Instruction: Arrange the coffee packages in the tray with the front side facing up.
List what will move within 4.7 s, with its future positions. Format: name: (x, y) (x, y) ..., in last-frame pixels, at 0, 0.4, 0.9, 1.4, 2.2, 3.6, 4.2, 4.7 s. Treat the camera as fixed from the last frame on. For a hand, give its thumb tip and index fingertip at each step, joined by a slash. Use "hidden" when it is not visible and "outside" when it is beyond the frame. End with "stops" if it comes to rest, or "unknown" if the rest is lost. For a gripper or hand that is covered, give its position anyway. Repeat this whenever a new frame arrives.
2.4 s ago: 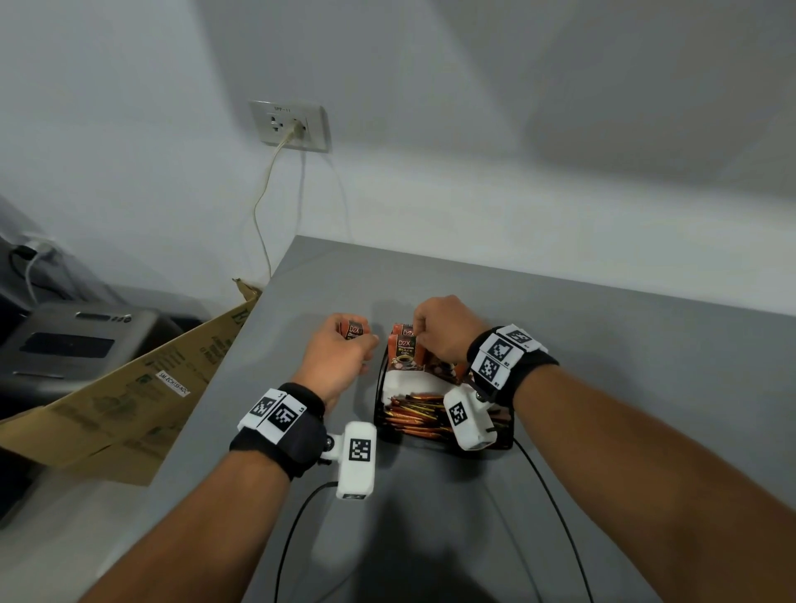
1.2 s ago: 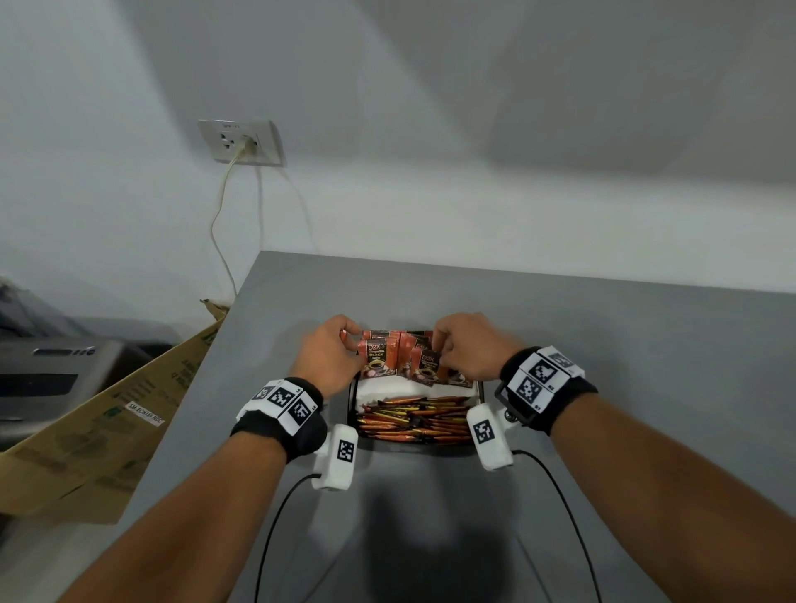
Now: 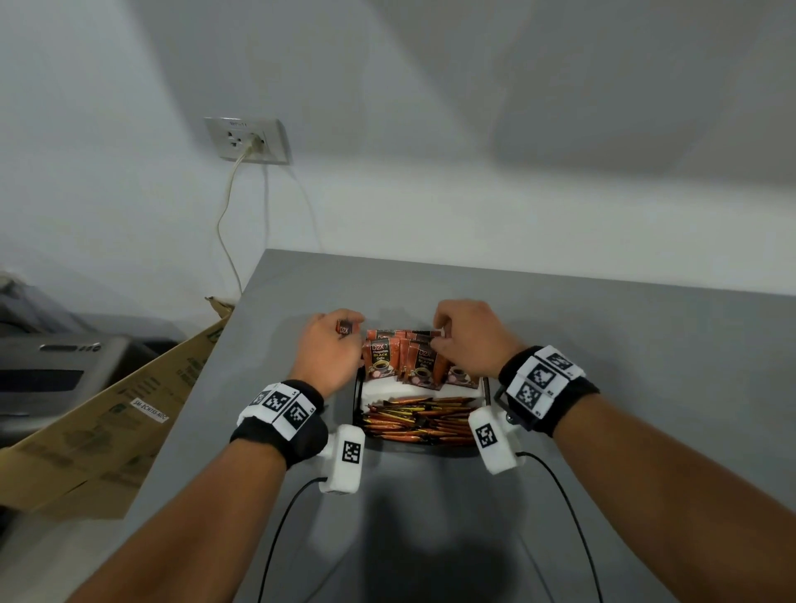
orange coffee sachet: (345, 328) (432, 317) (467, 365) (460, 362) (462, 346) (462, 346) hidden hidden
bunch of orange coffee sachets: hidden hidden hidden hidden hidden (410, 381) (461, 358) (483, 348)
left hand: (355, 332)/(365, 316) (424, 329)/(412, 296) (379, 357)/(382, 347) (384, 363)/(385, 353) (403, 395)/(410, 383) (372, 391)/(388, 365) (393, 399)/(400, 366) (425, 409)/(427, 386)
right hand: (434, 337)/(435, 331) (455, 307)/(447, 305) (489, 354)/(484, 354) (479, 351)/(477, 355) (435, 402)/(432, 385) (429, 372)/(425, 383) (467, 348)/(458, 332) (494, 340)/(482, 332)

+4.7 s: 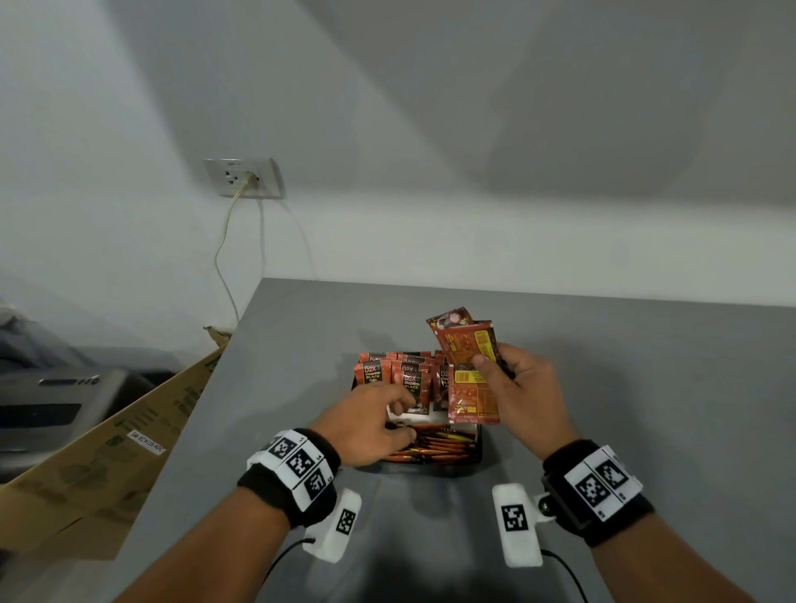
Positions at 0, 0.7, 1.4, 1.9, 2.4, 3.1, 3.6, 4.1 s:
bunch of orange coffee sachets: (468, 366) (467, 378) (379, 338) (428, 381) (434, 373) (421, 364) (432, 369) (398, 350)
left hand: (416, 428)/(417, 405) (429, 413)/(425, 374) (393, 324)/(403, 316) (447, 376)/(462, 358) (444, 381)/(456, 347) (434, 368)/(423, 326) (438, 379)/(432, 349) (411, 355)/(405, 321)
right hand: (478, 358)/(466, 350) (477, 369)/(464, 362) (456, 369)/(465, 342) (443, 360)/(428, 339) (419, 405)/(423, 329) (457, 384)/(445, 362) (461, 368)/(451, 352) (466, 385)/(455, 374)

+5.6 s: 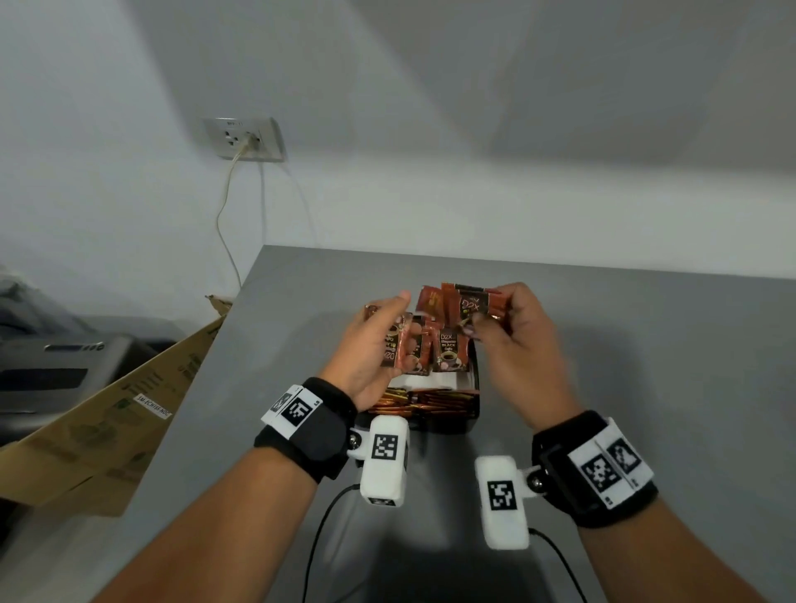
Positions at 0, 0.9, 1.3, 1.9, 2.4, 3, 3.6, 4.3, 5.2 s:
bunch of orange coffee sachets: (463, 307) (468, 317) (450, 337) (461, 333) (470, 323) (415, 327) (386, 319) (308, 323) (317, 340)
left hand: (414, 299)/(421, 306) (412, 330)/(416, 300) (412, 324)/(398, 289) (394, 300)/(420, 301) (403, 332)/(399, 310) (431, 324)/(441, 311) (409, 324)/(405, 276) (331, 312)/(321, 299) (338, 333)/(333, 320)
right hand: (480, 316)/(473, 305) (472, 322)/(459, 300) (453, 343)/(441, 320) (466, 336)/(447, 313) (475, 330)/(464, 307) (410, 360)/(428, 277) (397, 313)/(403, 256) (403, 322)/(389, 327) (387, 325)/(387, 327)

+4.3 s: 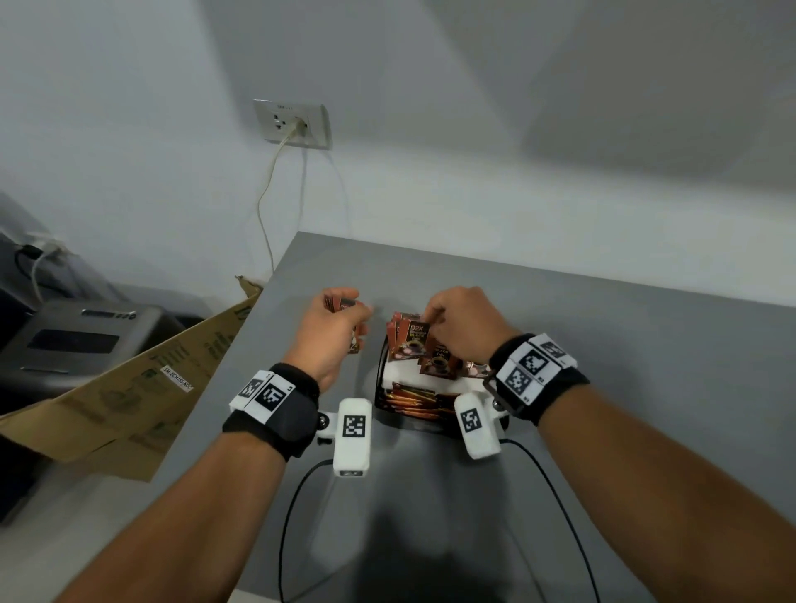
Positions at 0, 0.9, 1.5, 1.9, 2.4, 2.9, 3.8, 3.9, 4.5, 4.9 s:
bunch of orange coffee sachets: (345, 316) (352, 333) (389, 329) (403, 317) (394, 330) (396, 330) (427, 326) (428, 324) (400, 332) (402, 332)
orange coffee sachet: hidden hidden hidden (481, 324) (481, 357) (479, 357) (488, 367) (488, 367) hidden hidden
orange coffee sachet: hidden hidden hidden hidden hidden hidden (451, 330) (458, 326) (483, 359) (482, 360)
left hand: (369, 307)/(360, 292) (373, 328)/(368, 315) (402, 338)/(402, 306) (427, 318)/(419, 300) (411, 335)/(409, 319) (413, 339)/(412, 321) (456, 358)/(452, 322) (461, 349)/(452, 314) (418, 343)/(416, 322) (417, 346)/(417, 324)
right hand: (439, 323)/(424, 327) (420, 325)/(420, 327) (454, 316)/(444, 306) (488, 317)/(487, 309) (493, 359)/(482, 345) (489, 368)/(484, 353) (462, 334)/(460, 317) (468, 326)/(464, 317) (497, 366)/(483, 355) (494, 357)/(480, 348)

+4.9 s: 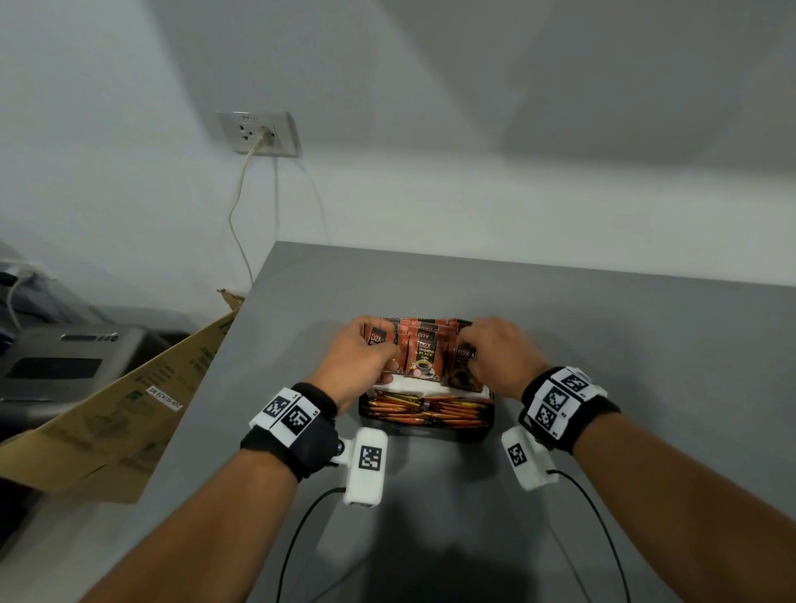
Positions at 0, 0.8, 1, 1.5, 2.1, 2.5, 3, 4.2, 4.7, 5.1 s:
bunch of orange coffee sachets: (379, 338) (359, 326) (355, 332) (355, 333) (362, 324) (308, 332) (317, 334) (370, 362) (369, 358) (379, 354)
orange coffee sachet: hidden (425, 353) (421, 361) (419, 356) (420, 369) (420, 369) hidden hidden hidden (429, 367)
left hand: (396, 351)/(394, 328) (379, 332)/(375, 312) (373, 344)/(374, 325) (373, 353)/(381, 330) (407, 349)/(390, 311) (337, 345)/(338, 323) (344, 352)/(354, 344) (347, 351)/(348, 336) (355, 351)/(356, 337) (355, 357)/(357, 345)
right hand: (475, 356)/(461, 348) (439, 343)/(427, 334) (435, 352)/(420, 350) (430, 344)/(421, 341) (407, 328)/(399, 323) (410, 340)/(396, 344) (407, 339)/(399, 342) (399, 368)/(385, 357) (399, 353)/(394, 347) (456, 363)/(460, 350)

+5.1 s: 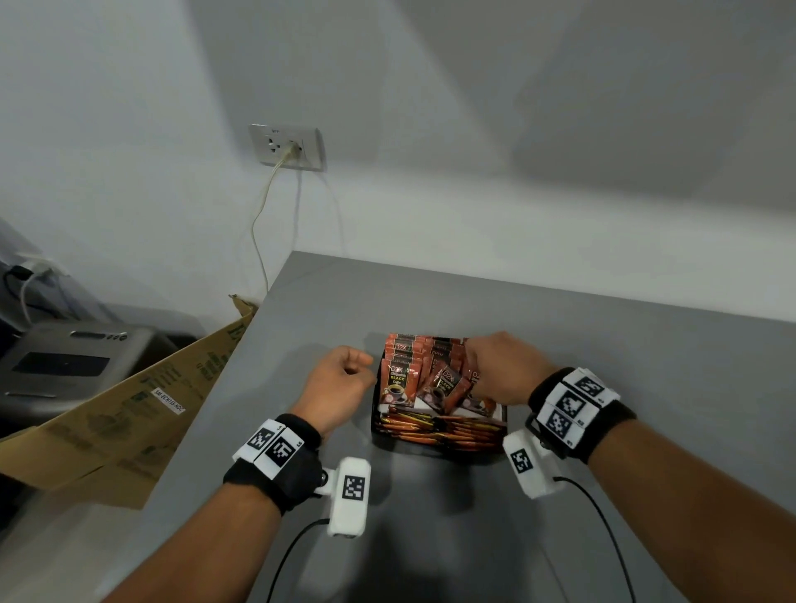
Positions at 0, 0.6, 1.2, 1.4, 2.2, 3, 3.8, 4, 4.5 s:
bunch of orange coffee sachets: hidden hidden hidden hidden (449, 401) (454, 367) (459, 349) (459, 341) (441, 341)
orange coffee sachet: hidden hidden hidden hidden hidden hidden hidden (475, 335) (524, 331)
left hand: (370, 373)/(373, 360) (372, 376)/(373, 365) (381, 381)/(384, 372) (404, 401)/(416, 385) (413, 426)/(427, 401) (477, 357)/(485, 341) (470, 371)/(489, 357) (476, 367)/(481, 344) (449, 349)/(459, 349)
right hand: (471, 384)/(475, 371) (466, 368)/(470, 366) (472, 388)/(475, 390) (467, 423)/(462, 408) (470, 410)/(459, 400) (468, 371)/(458, 359) (446, 392)/(456, 300) (471, 345)/(469, 315) (520, 334)/(513, 323)

